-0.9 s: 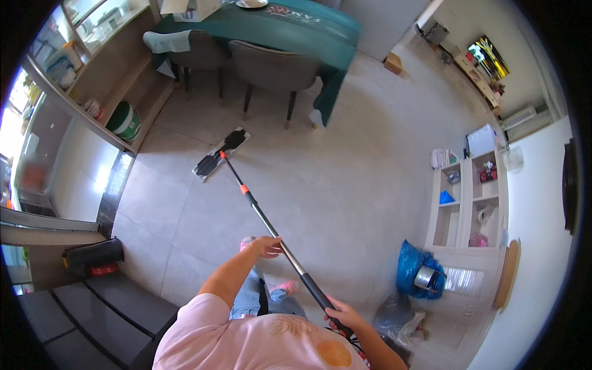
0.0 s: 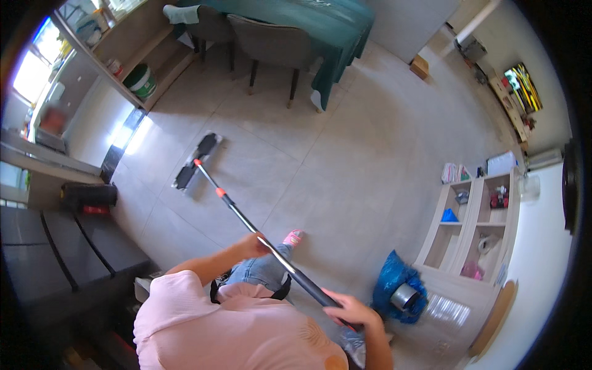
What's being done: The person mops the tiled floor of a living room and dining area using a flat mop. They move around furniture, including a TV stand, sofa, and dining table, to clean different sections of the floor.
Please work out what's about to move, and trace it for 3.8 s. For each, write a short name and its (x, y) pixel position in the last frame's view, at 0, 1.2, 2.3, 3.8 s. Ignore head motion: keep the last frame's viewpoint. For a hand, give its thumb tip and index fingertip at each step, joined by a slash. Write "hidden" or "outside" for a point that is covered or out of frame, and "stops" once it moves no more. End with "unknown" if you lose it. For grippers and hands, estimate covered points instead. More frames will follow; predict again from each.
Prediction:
flat mop with metal handle: (231, 205) (329, 236) (297, 248) (361, 163)
left hand: (264, 238)/(268, 242) (388, 219)/(394, 221) (350, 192)/(359, 192) (399, 177)/(402, 183)
right hand: (327, 313)/(323, 292) (491, 210)/(477, 204) (465, 166)/(439, 158) (476, 194)/(465, 186)

